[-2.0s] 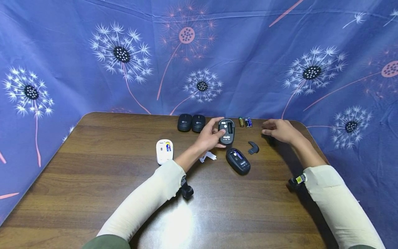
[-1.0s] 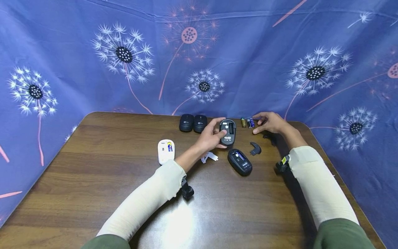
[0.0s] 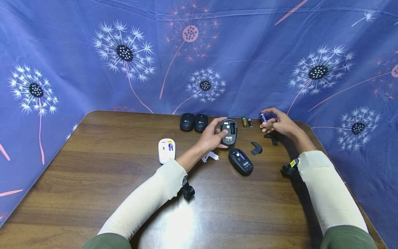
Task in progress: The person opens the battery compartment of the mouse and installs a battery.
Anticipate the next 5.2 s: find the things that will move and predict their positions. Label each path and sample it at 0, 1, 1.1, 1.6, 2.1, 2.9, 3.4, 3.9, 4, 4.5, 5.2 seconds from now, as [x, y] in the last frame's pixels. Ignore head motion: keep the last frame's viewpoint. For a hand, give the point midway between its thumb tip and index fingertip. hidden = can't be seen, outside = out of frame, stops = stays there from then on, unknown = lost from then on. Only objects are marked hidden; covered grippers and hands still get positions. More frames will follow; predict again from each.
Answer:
black wireless mouse: [229, 132] [229, 132] [229, 132] [230, 133] [230, 133] [230, 132] [232, 133] [232, 135] [232, 135] [226, 133] [206, 135]
blue battery: [264, 119] [263, 117] [261, 118] [249, 121] [243, 121] [235, 126] [236, 131] [237, 134] [236, 134] [231, 130] [210, 135]
left hand: [231, 124] [231, 125] [231, 125] [232, 125] [232, 126] [233, 124] [235, 125] [237, 127] [236, 127] [229, 125] [211, 127]
right hand: [268, 118] [265, 117] [263, 117] [251, 121] [244, 121] [235, 124] [235, 124] [236, 128] [236, 128] [232, 123] [215, 131]

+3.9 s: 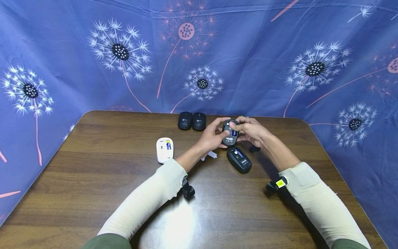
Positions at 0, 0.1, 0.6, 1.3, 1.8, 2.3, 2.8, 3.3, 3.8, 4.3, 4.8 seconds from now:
black wireless mouse: [230, 133] [230, 133] [224, 131] [204, 134] [189, 128] [176, 124] [155, 124] [135, 131] [127, 138] stops
blue battery: [234, 132] [234, 132] [229, 129] [208, 133] [193, 125] [180, 119] [159, 118] [149, 125] [139, 131] [129, 138] [129, 136]
left hand: [234, 125] [234, 125] [227, 123] [209, 126] [192, 119] [175, 117] [153, 117] [131, 124] [119, 132] [119, 128] [141, 117]
right hand: [234, 126] [234, 126] [230, 121] [212, 130] [200, 126] [183, 120] [158, 122] [133, 131] [122, 138] [133, 131] [154, 125]

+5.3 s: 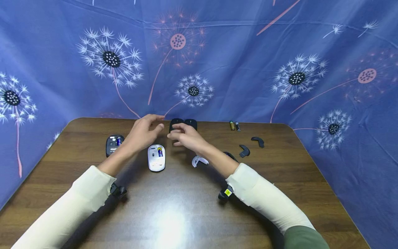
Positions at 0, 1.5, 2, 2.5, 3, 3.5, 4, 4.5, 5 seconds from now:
black wireless mouse: [191, 124] [191, 124] [192, 128] [194, 128] [202, 131] [204, 132] [204, 133] [204, 132] [206, 128]
left hand: [166, 121] [193, 134] [192, 133] [195, 134] [204, 139] [204, 140] [202, 133] [203, 131] [205, 124]
right hand: [172, 130] [196, 133] [195, 135] [198, 135] [209, 139] [210, 136] [211, 133] [210, 130] [212, 128]

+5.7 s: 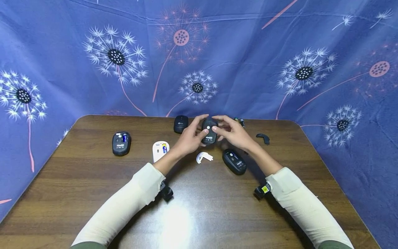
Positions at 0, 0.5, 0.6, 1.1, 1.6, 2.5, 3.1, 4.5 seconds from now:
black battery cover: [211, 122] [209, 125] [209, 125] [210, 122] [219, 117] [271, 130] [279, 141] [274, 149]
right hand: [216, 125] [212, 127] [212, 127] [215, 124] [223, 118] [276, 130] [283, 142] [266, 128]

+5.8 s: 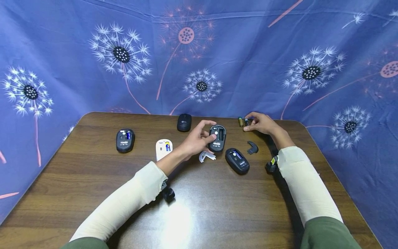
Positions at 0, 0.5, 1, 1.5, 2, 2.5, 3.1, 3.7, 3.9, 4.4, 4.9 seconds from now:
black wireless mouse: [217, 138] [216, 138] [215, 137] [216, 138] [218, 138] [215, 136] [217, 138] [220, 135] [221, 134] [231, 135] [232, 137]
black and silver battery: [246, 122] [254, 116] [258, 115] [242, 119] [228, 122] [219, 130] [222, 137] [225, 131] [224, 130] [234, 130] [235, 133]
right hand: [249, 124] [255, 116] [260, 114] [244, 120] [228, 123] [220, 129] [220, 128] [228, 120] [232, 119] [239, 123] [238, 126]

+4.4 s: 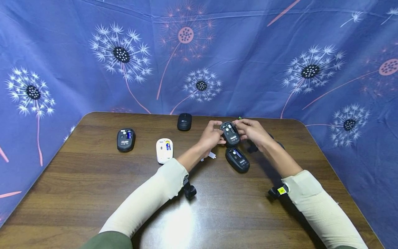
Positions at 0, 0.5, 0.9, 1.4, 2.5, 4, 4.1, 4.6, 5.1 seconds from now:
black wireless mouse: [184, 122] [184, 122] [184, 122] [184, 122] [186, 122] [190, 122] [190, 121] [196, 121] [195, 127]
left hand: [226, 127] [226, 131] [224, 132] [217, 128] [185, 113] [185, 115] [186, 115] [194, 117] [196, 121]
right hand: [238, 122] [237, 125] [233, 128] [232, 126] [199, 122] [198, 121] [199, 121] [205, 118] [202, 118]

